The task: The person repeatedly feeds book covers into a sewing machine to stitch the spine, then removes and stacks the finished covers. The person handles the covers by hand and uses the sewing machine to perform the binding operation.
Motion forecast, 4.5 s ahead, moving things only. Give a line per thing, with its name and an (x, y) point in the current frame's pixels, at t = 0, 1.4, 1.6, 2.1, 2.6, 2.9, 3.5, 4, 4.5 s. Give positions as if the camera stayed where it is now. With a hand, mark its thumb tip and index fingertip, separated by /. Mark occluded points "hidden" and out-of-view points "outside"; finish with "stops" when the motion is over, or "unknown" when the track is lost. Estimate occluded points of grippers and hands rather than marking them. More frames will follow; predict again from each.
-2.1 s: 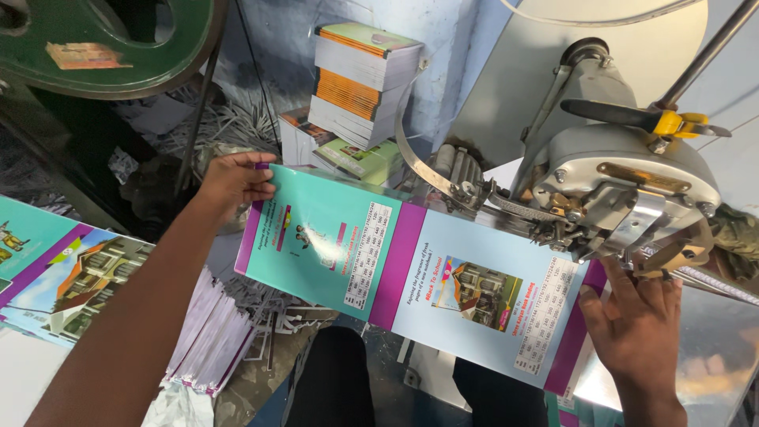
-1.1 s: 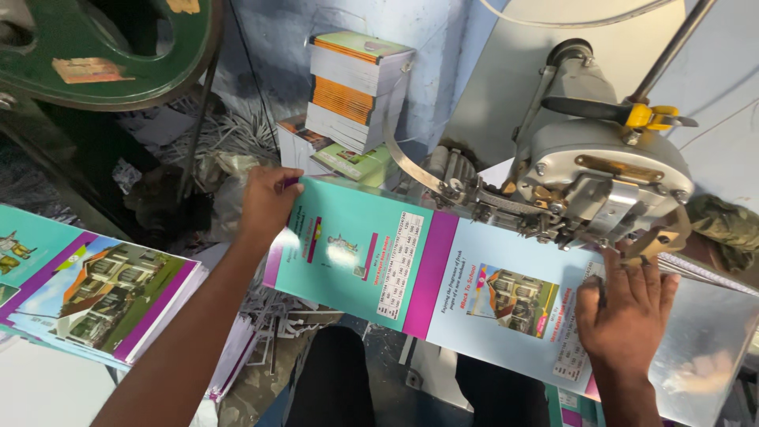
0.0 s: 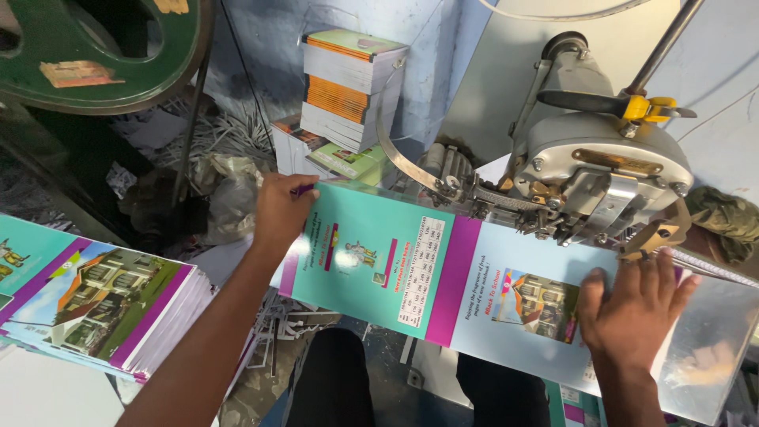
long teal and light-blue notebook with purple bands: (454, 280) (503, 294) (507, 294) (547, 307) (580, 314) (582, 314) (587, 315) (620, 323) (640, 330)
left hand: (317, 193)/(315, 177) (355, 205)/(353, 186) (355, 212)/(348, 192) (388, 228)/(390, 214) (416, 240)/(417, 227) (416, 240)/(418, 226) (424, 244)/(428, 228) (452, 254)/(459, 238) (474, 259)/(479, 244)
right hand: (596, 275)/(626, 259) (594, 277)/(610, 245) (601, 276)/(620, 245) (551, 265)/(580, 240) (582, 272)/(611, 246) (586, 271)/(613, 245) (584, 269)/(616, 247) (576, 274)/(591, 238) (596, 280)/(612, 246)

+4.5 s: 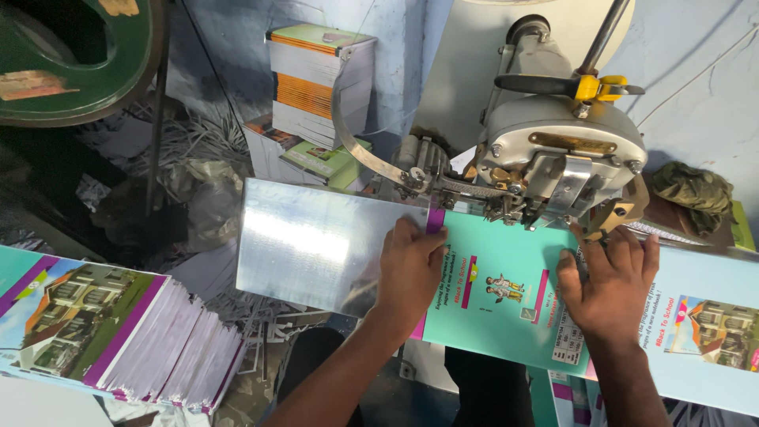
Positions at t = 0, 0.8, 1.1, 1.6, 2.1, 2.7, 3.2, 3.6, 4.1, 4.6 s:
long teal and light-blue notebook with purple bands: (605, 308) (633, 309) (655, 313) (681, 319) (691, 318) (684, 320) (704, 325) (740, 356) outside outside
left hand: (442, 249)/(446, 233) (451, 251)/(458, 235) (469, 259)/(477, 237) (485, 280)/(487, 240) (492, 283)/(495, 239) (485, 287)/(496, 241) (504, 312)/(521, 267) (561, 357)/(551, 292) outside/(617, 314) (685, 379)/(700, 374)
right hand: (562, 261)/(576, 226) (546, 256)/(580, 230) (535, 262)/(552, 224) (556, 264)/(574, 225) (564, 267)/(580, 228) (648, 302)/(644, 231) (715, 304)/(699, 249) outside outside outside

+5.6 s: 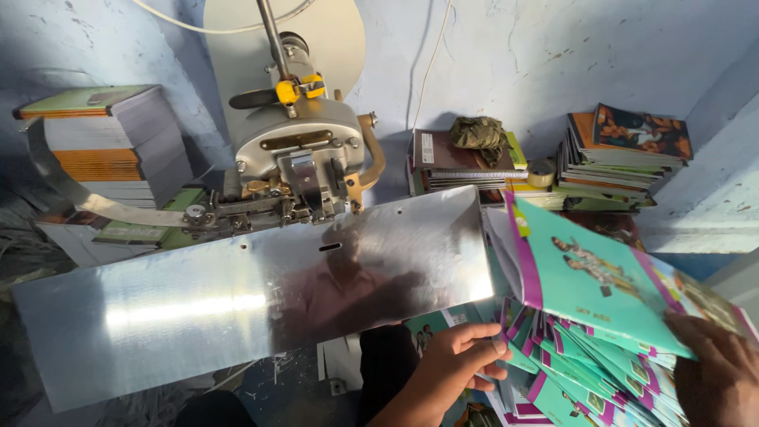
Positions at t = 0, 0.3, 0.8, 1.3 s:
long teal and light-blue notebook with purple bands: (656, 287) (703, 290) (677, 303) (641, 328)
left hand: (499, 343)/(496, 331) (496, 328)/(486, 296) (467, 319)/(445, 289) (450, 310)/(426, 279)
right hand: (689, 354)/(674, 326) (723, 334)/(712, 319) (660, 346)/(660, 321) (614, 353)/(622, 337)

